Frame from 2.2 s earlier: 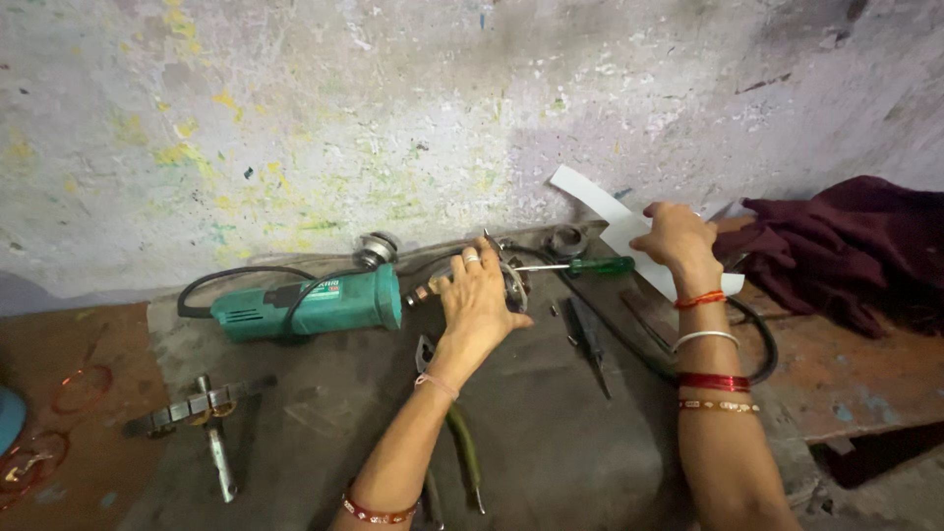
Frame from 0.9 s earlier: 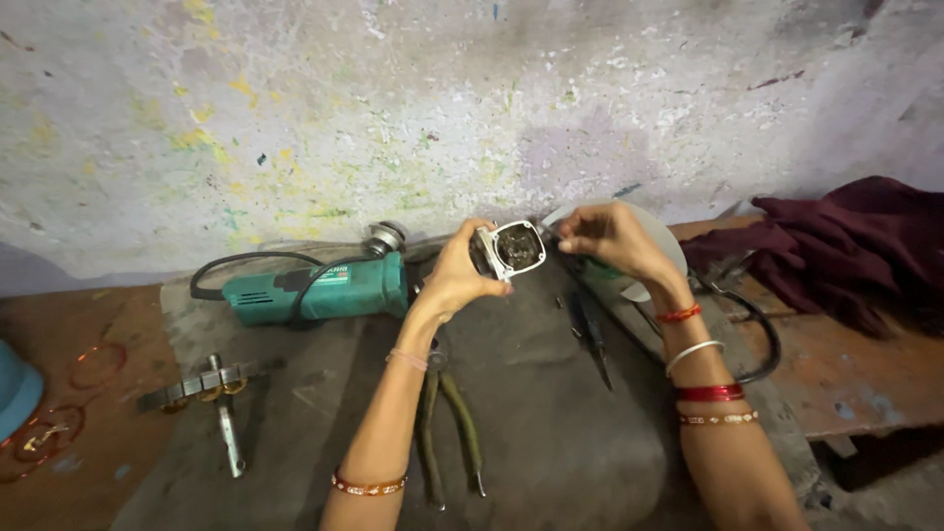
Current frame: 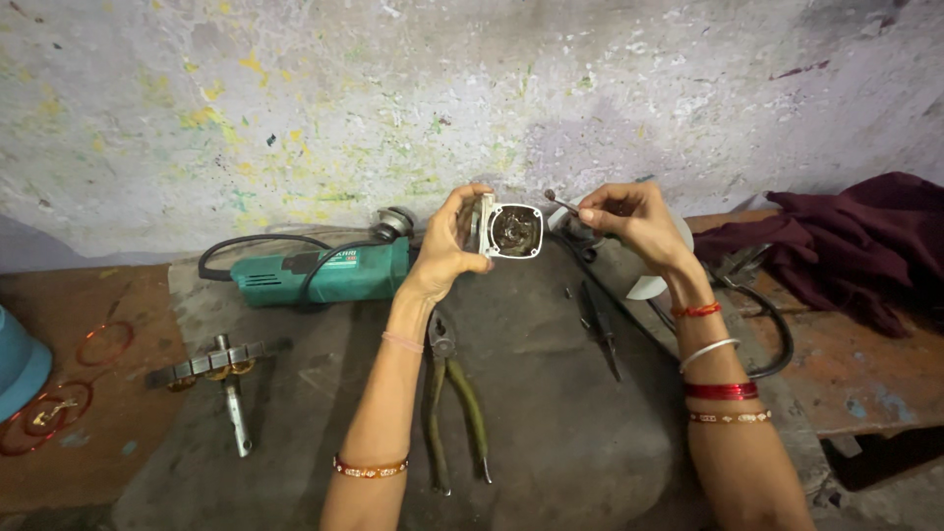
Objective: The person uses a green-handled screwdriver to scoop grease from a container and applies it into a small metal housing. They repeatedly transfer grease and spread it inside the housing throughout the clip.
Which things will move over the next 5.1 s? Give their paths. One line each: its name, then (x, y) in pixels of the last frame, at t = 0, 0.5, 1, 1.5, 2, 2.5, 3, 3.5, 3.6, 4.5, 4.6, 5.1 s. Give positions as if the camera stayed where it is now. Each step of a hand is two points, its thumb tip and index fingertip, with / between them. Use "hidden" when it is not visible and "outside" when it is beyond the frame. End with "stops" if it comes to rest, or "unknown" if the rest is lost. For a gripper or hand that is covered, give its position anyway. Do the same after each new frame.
green-handled screwdriver: (587, 220) (587, 238) (588, 240) (580, 230) (600, 220) (614, 197) (592, 214) (581, 224) stops
small metal gear housing: (507, 230) (510, 237) (509, 226) (500, 232) (499, 233) (487, 220) (487, 220) (496, 216) (497, 216) (500, 224) stops
left hand: (490, 269)/(492, 193) (489, 270)/(497, 197) (495, 259)/(485, 188) (490, 264)/(482, 197) (486, 264)/(482, 199) (484, 258)/(465, 188) (477, 257)/(467, 184) (499, 256)/(471, 187) (501, 257)/(472, 188) stops
right hand: (582, 216)/(582, 215) (570, 223)/(568, 208) (566, 226)/(573, 220) (578, 211)/(565, 200) (587, 198)/(590, 171) (581, 190)/(575, 182) (561, 206)/(554, 203) (548, 208)/(557, 217) stops

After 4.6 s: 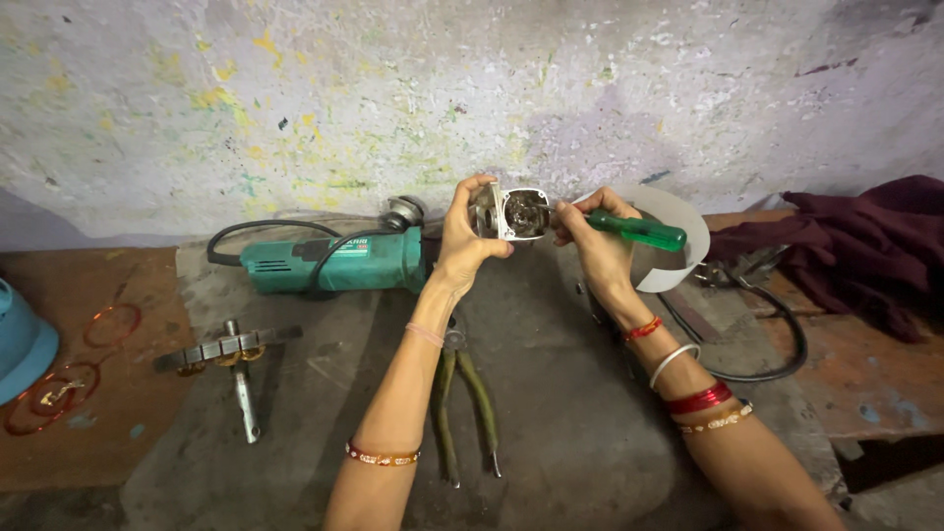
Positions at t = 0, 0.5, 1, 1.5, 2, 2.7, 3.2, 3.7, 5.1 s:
green-handled screwdriver: (596, 218) (597, 219) (596, 221) (615, 214) (608, 214) (598, 217) (593, 224) (612, 211) (567, 244)
left hand: (510, 252)/(495, 180) (511, 251)/(494, 181) (526, 243)/(489, 181) (523, 245)/(495, 181) (538, 249)/(499, 188) (522, 252)/(502, 185) (527, 248)/(504, 185) (506, 234)/(485, 181) (522, 240)/(496, 182)
right hand: (563, 202)/(572, 215) (565, 201)/(574, 213) (564, 199)/(573, 214) (581, 197)/(592, 208) (576, 196)/(585, 209) (566, 200)/(574, 212) (563, 202)/(572, 217) (579, 196)/(591, 209) (542, 219)/(554, 222)

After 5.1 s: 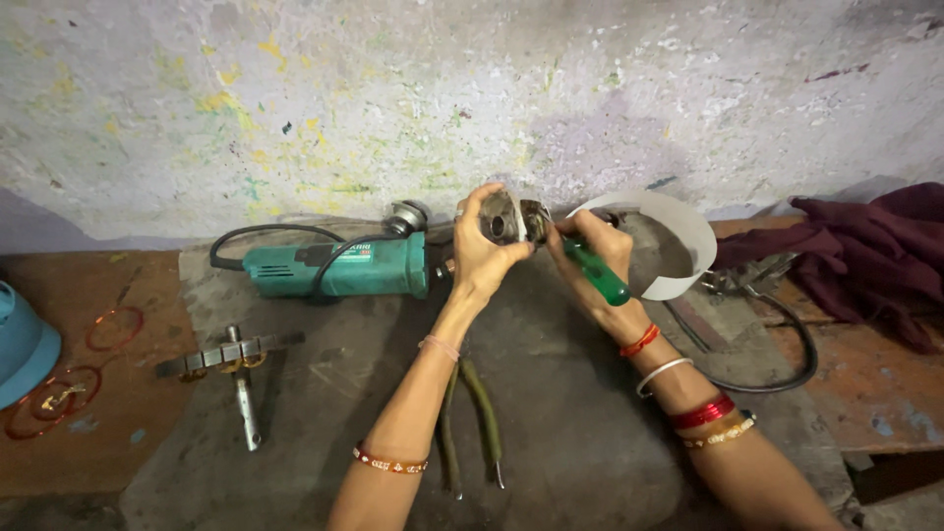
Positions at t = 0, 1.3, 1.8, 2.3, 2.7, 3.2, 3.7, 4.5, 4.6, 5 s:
green-handled screwdriver: (575, 252) (592, 236) (606, 227) (603, 230) (601, 229) (595, 237) (585, 243) stops
left hand: (529, 247)/(503, 189) (532, 253)/(508, 190) (524, 239)/(504, 195) (508, 229)/(488, 192) (496, 214)/(495, 196) (473, 199)/(476, 197) (480, 197)/(489, 196) (479, 197)/(490, 193) (473, 198)/(484, 190) (478, 200)/(504, 193)
right hand: (549, 227)/(562, 229) (564, 213)/(572, 224) (571, 212)/(581, 225) (569, 212)/(579, 226) (566, 212)/(574, 226) (556, 221)/(566, 230) (546, 229)/(556, 239) (550, 228)/(560, 235) stops

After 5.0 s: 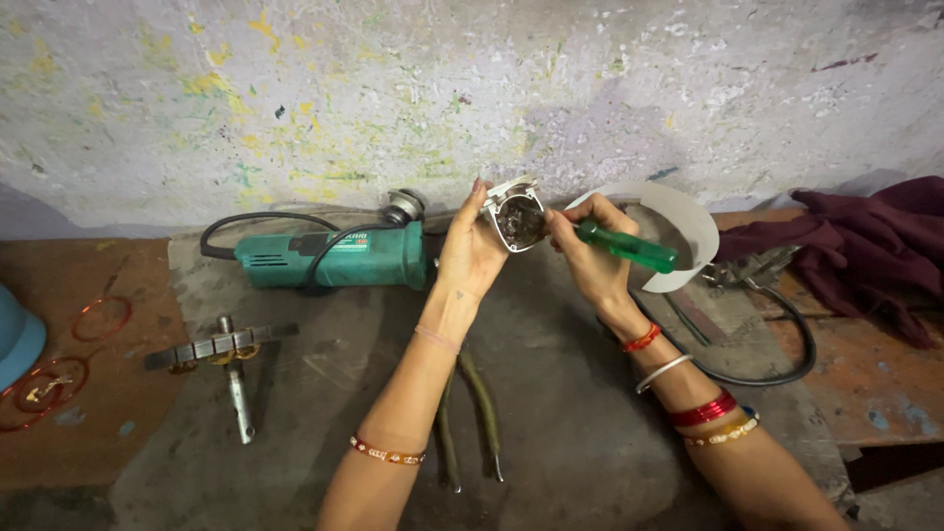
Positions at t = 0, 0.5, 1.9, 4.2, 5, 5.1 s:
green-handled screwdriver: (586, 232) (589, 220) (590, 217) (560, 253) stops
small metal gear housing: (516, 217) (519, 226) (519, 221) (506, 235) stops
tub of yellow grease: hidden hidden hidden hidden (661, 240) (654, 202)
left hand: (477, 187)/(503, 180) (485, 186)/(503, 189) (480, 183)/(504, 186) (491, 199)/(481, 199) stops
right hand: (551, 210)/(563, 222) (548, 213)/(564, 222) (555, 204)/(560, 213) (931, 319)/(915, 315) (704, 256)/(628, 234) (700, 226)/(622, 205)

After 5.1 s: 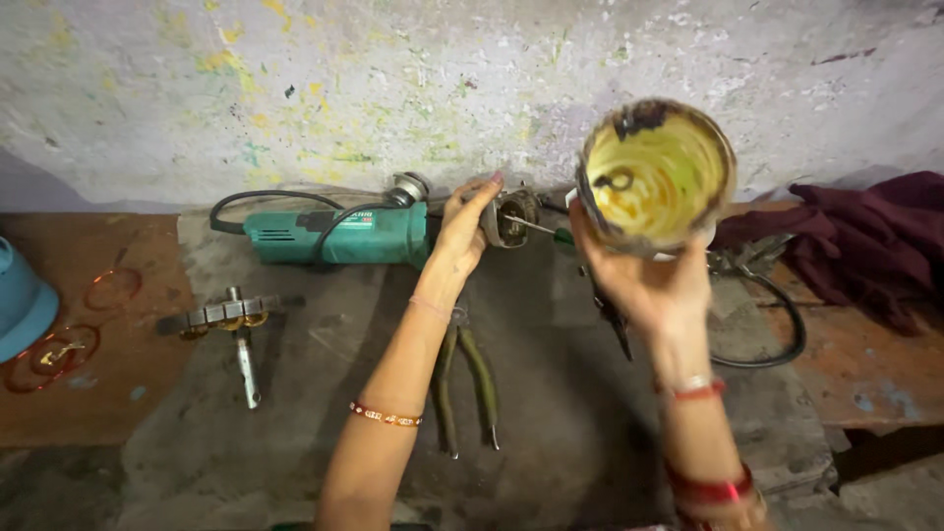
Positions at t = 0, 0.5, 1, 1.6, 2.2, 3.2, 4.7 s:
green-handled screwdriver: (561, 235) (561, 235) (561, 235) (565, 238) (712, 239) (767, 167) (823, 163)
small metal gear housing: (510, 218) (510, 216) (510, 219) (510, 217) (529, 230) (532, 256) (502, 269)
tub of yellow grease: (655, 180) (679, 189) (685, 207) stops
left hand: (493, 182)/(488, 180) (493, 180)/(487, 180) (495, 181)/(488, 181) (493, 180)/(493, 177) (521, 186)/(518, 188) (533, 213)/(495, 212) (591, 171)/(593, 162)
right hand: (699, 204)/(623, 185) (709, 195)/(654, 174) (663, 258)/(638, 255) (589, 252)/(581, 238) (723, 257)/(726, 232) (819, 159)/(818, 169) (888, 165)/(860, 171)

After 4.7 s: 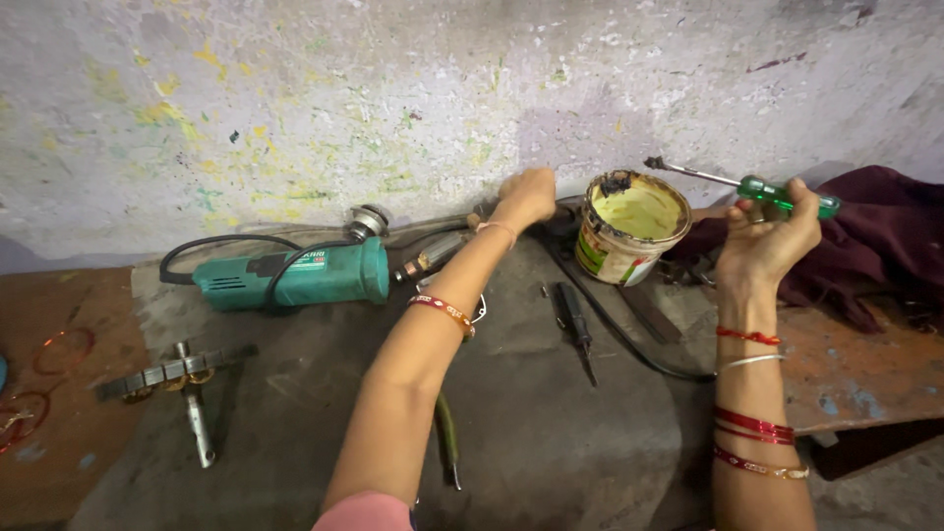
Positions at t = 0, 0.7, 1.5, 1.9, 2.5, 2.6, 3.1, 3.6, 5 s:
green-handled screwdriver: (745, 186) (747, 193) (743, 194) (718, 190) (685, 211) (669, 213) (613, 255) (641, 252) (618, 260)
tub of yellow grease: (631, 229) (631, 229) (614, 216) (606, 201) (598, 209) (596, 210) stops
curled white paper strip: hidden hidden (645, 266) (647, 240) (625, 243) stops
left hand: (541, 201)/(542, 192) (585, 158)/(585, 169) (580, 162)/(582, 169) (547, 178)/(552, 178) (617, 241)/(539, 182) (619, 240)/(536, 180) (615, 238)/(535, 176) (613, 243)/(543, 182) (605, 234)/(545, 181)
right hand: (802, 185)/(780, 192) (805, 191)/(785, 196) (799, 191)/(777, 196) (772, 188)/(765, 187) (709, 194)/(723, 192) (681, 204)/(690, 200) (603, 255)/(610, 238) (644, 249)/(656, 239) (614, 266)/(628, 258)

